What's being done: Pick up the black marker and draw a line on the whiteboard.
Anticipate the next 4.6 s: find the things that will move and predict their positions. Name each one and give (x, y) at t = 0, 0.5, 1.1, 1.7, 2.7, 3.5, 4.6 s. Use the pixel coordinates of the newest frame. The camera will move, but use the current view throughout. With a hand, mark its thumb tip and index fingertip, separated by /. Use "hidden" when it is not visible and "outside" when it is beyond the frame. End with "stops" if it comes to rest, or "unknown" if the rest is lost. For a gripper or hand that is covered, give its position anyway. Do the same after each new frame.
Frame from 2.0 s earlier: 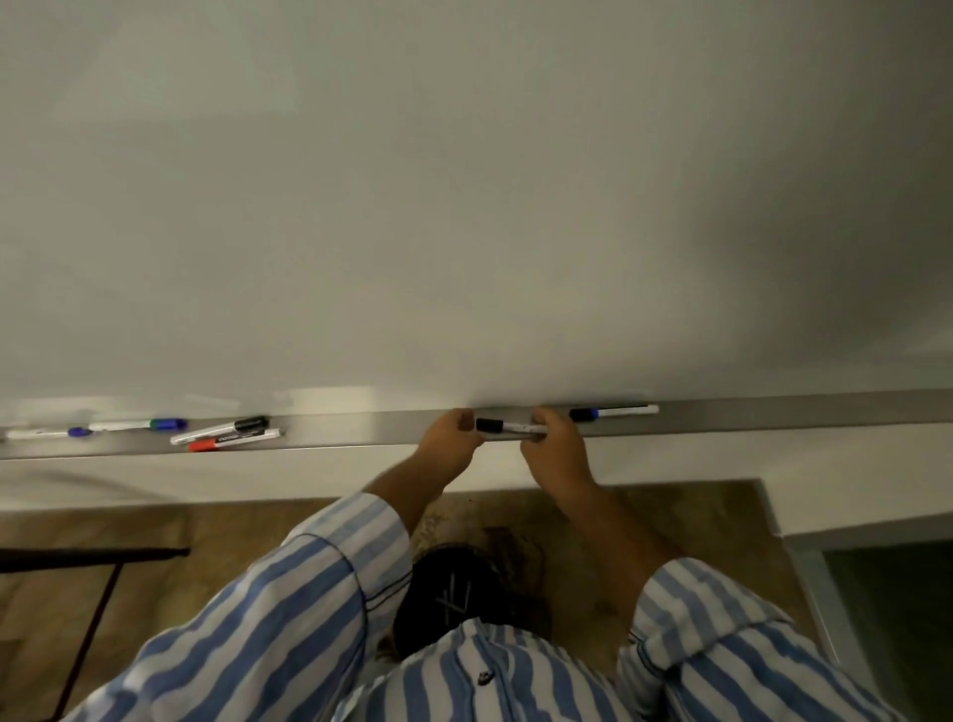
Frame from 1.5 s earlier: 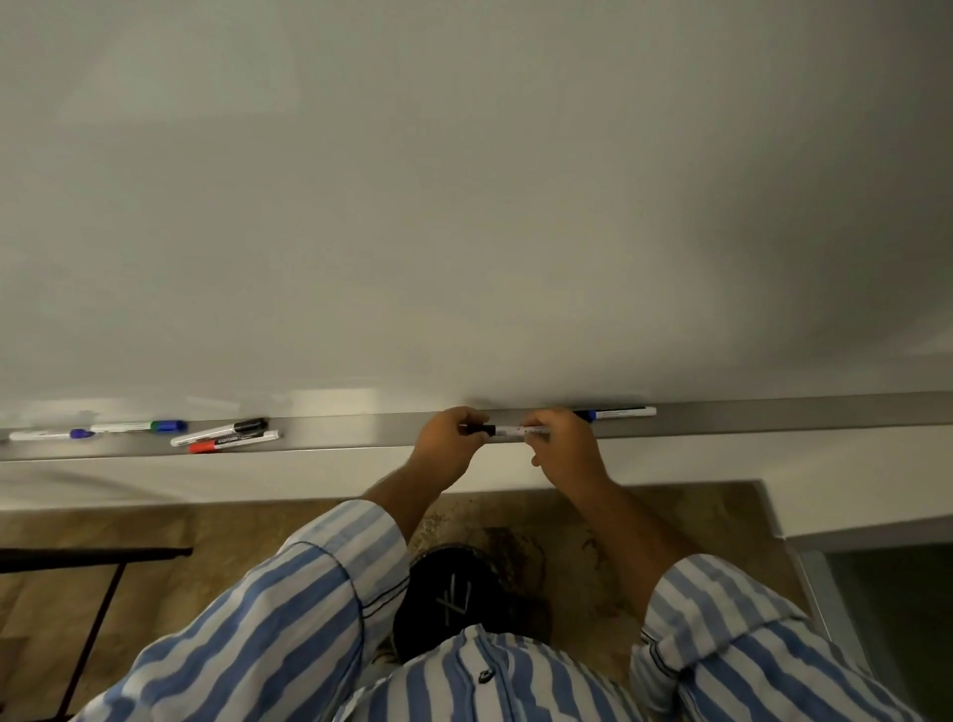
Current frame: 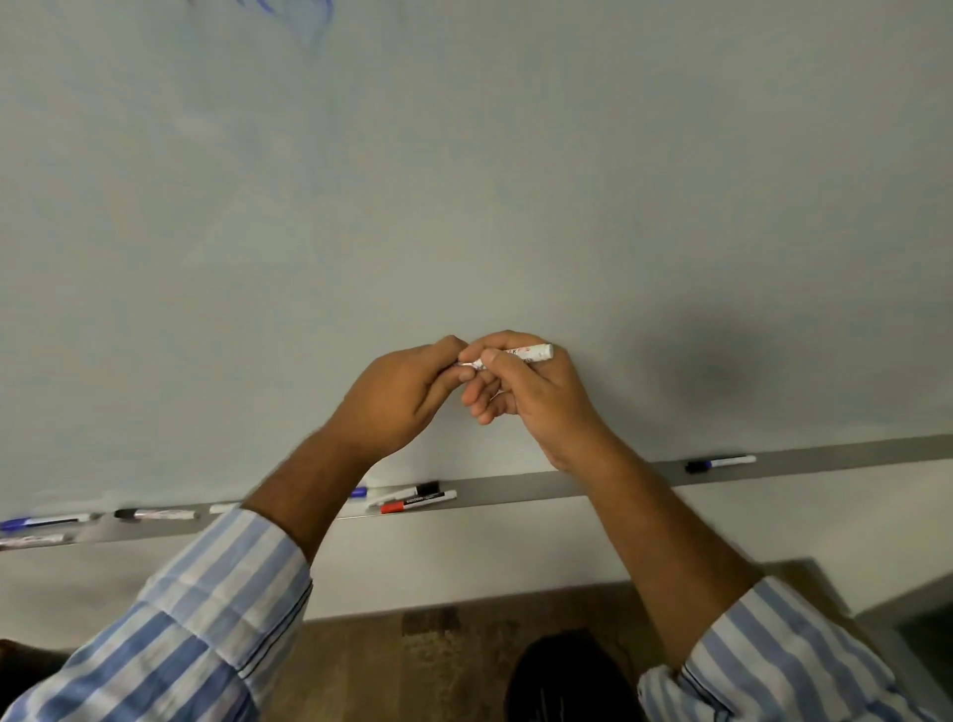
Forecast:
black marker with white barrel: (505, 357) (484, 250) (349, 104) outside (166, 97) (237, 213) (271, 244)
left hand: (466, 365)/(466, 373) (336, 261)/(365, 220) (71, 54)/outside outside outside outside (26, 57)/outside
right hand: (489, 356)/(464, 363) (484, 225)/(438, 224) (326, 91)/(307, 39) outside (156, 71)/(156, 59) (221, 177)/(216, 160) (267, 226)/(261, 200)

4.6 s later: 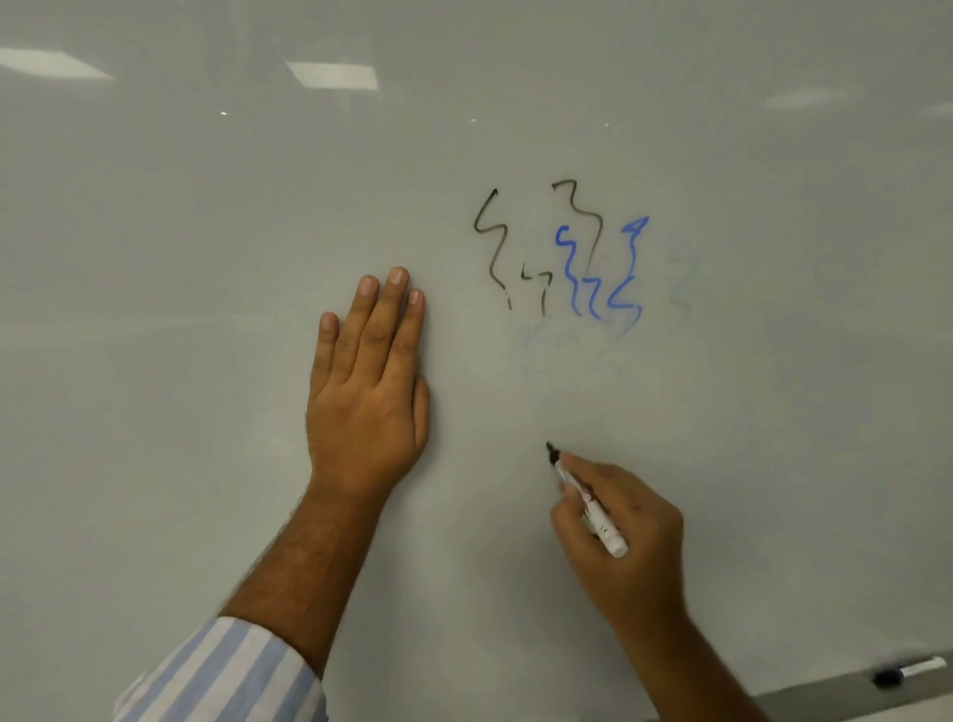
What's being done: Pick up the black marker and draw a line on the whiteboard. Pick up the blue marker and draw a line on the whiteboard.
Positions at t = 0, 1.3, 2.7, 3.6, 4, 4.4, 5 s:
black marker with white barrel: (588, 502) (666, 610) outside hidden hidden hidden hidden
left hand: (398, 360)/(400, 291) (606, 583)/(621, 511) outside outside outside outside/(887, 705) (921, 697)/(871, 672)
right hand: (585, 485)/(571, 459) (663, 607)/(652, 585) outside outside outside outside (940, 668)/(937, 661)

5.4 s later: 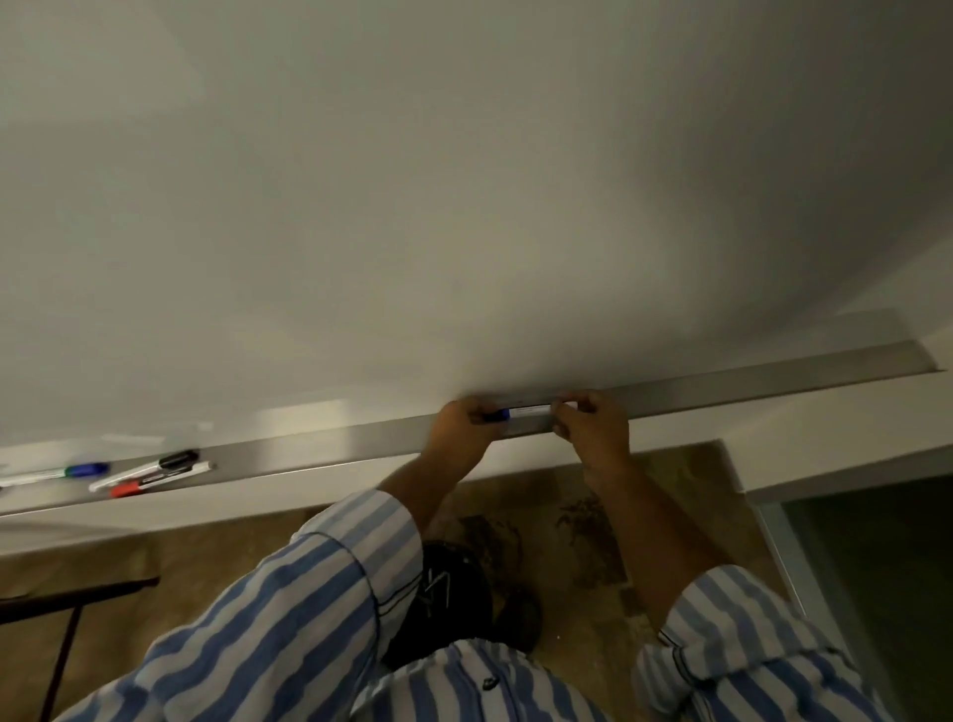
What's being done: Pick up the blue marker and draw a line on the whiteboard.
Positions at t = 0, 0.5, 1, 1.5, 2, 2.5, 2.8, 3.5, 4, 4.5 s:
blue marker with white barrel and dark cap: (529, 411) (414, 421) (220, 482) (62, 465) outside hidden hidden hidden hidden hidden
left hand: (499, 429)/(500, 416) (388, 439)/(398, 438) (194, 499)/(211, 495) (13, 477)/(9, 469) outside unknown
right hand: (555, 409)/(559, 401) (402, 420)/(384, 427) (201, 481)/(179, 489) (31, 476)/(10, 461) outside unknown

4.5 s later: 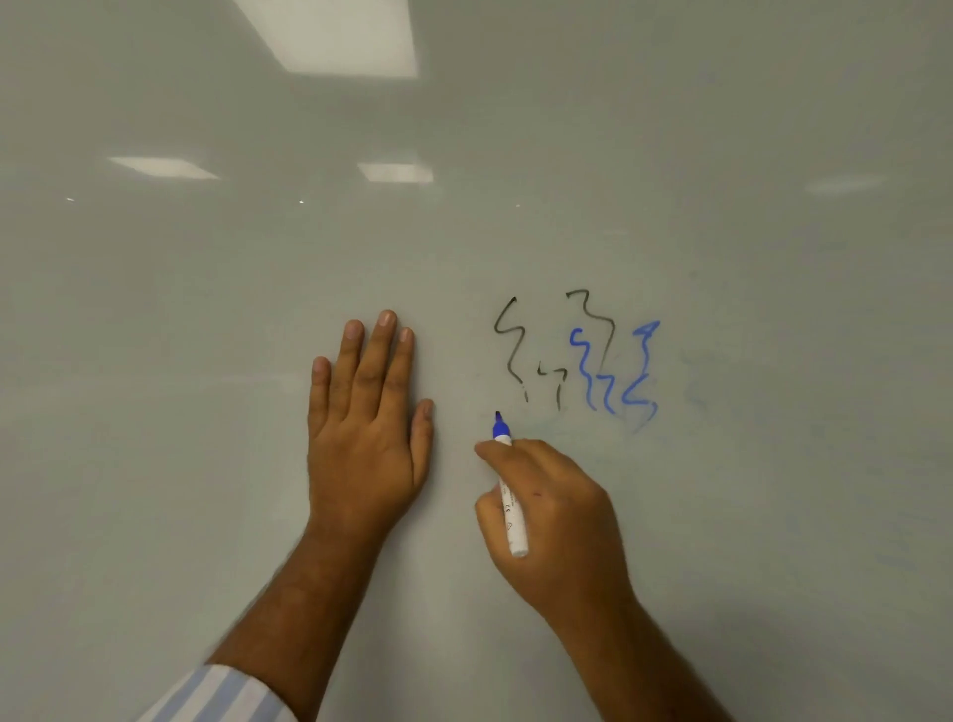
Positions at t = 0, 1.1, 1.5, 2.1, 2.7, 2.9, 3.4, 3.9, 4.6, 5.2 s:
blue marker with white barrel and dark cap: (509, 488) (608, 588) (516, 524) (473, 547) (550, 570) (546, 558) (594, 660) outside outside outside
left hand: (414, 399)/(389, 332) (419, 410)/(388, 347) (421, 416)/(389, 351) (422, 422)/(393, 358) (397, 448)/(436, 415) (403, 474)/(440, 452) (506, 592)/(512, 554) (636, 648)/(644, 626) outside outside
right hand: (521, 472)/(505, 440) (579, 558)/(578, 578) (514, 493)/(507, 473) (469, 525)/(458, 492) (531, 559)/(528, 518) (530, 559)/(523, 532) (576, 655)/(566, 624) outside/(737, 691) outside outside

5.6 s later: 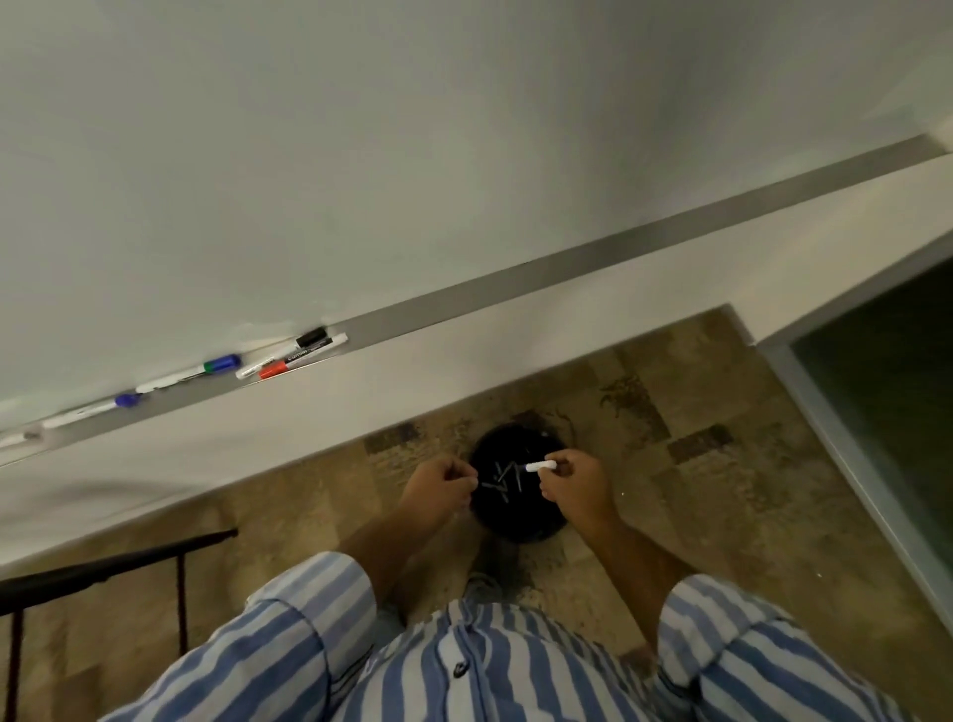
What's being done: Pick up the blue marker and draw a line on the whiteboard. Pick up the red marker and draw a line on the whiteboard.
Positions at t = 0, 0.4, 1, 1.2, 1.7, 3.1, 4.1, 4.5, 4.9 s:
red marker with white barrel: (304, 357) (304, 357) (304, 357) (304, 357) (302, 360) (2, 212) hidden hidden hidden
left hand: (468, 484)/(470, 485) (447, 488)/(448, 490) (324, 412)/(330, 402) (273, 392)/(277, 382) (247, 391)/(253, 372) outside/(22, 240) unknown
right hand: (538, 473)/(541, 466) (535, 458)/(533, 448) (410, 382)/(405, 375) (365, 367)/(363, 355) (314, 364)/(337, 335) outside unknown

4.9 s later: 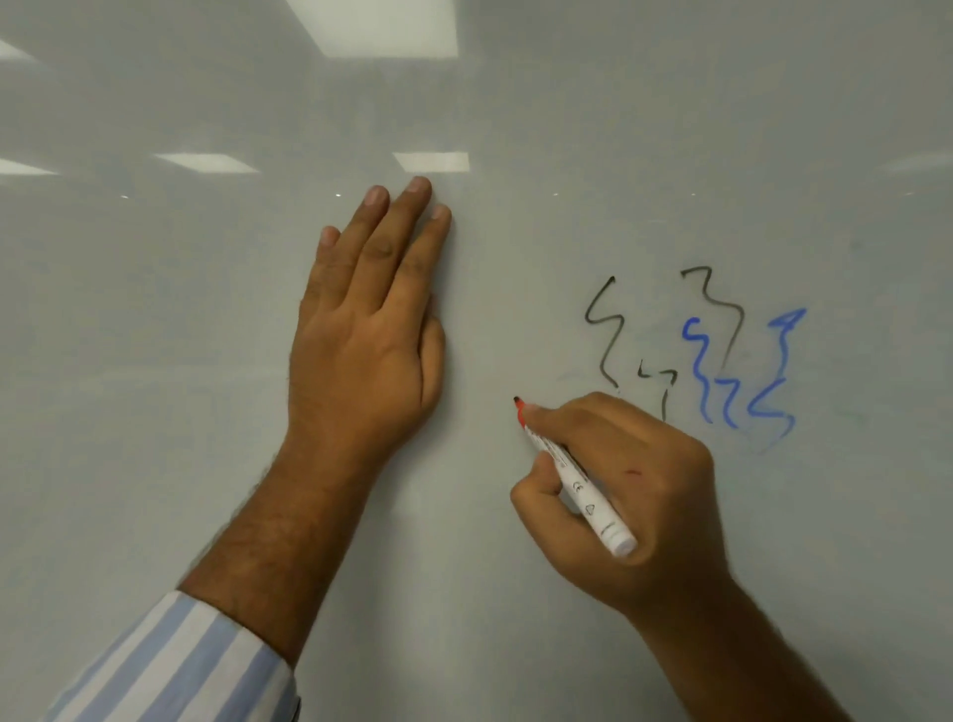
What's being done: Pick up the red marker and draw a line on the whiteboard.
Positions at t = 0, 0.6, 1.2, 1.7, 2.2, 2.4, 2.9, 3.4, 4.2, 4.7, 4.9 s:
red marker with white barrel: (576, 481) (609, 453) (623, 461) (737, 560) (599, 633) (594, 547) (659, 606) (675, 602) (620, 721) outside outside
left hand: (411, 297)/(420, 206) (425, 305)/(404, 209) (430, 321)/(381, 233) (434, 365)/(379, 283) (437, 385)/(380, 305) (439, 392)/(385, 314) (439, 417)/(387, 344) (379, 460)/(409, 385) (483, 625)/(479, 564) (550, 711)/(559, 677) outside
right hand: (562, 443)/(542, 424) (604, 409)/(588, 384) (593, 439)/(575, 407) (727, 525)/(702, 501) (583, 602)/(566, 552) (583, 522)/(570, 475) (644, 568)/(624, 524) (651, 576)/(631, 540) outside/(587, 688) outside outside

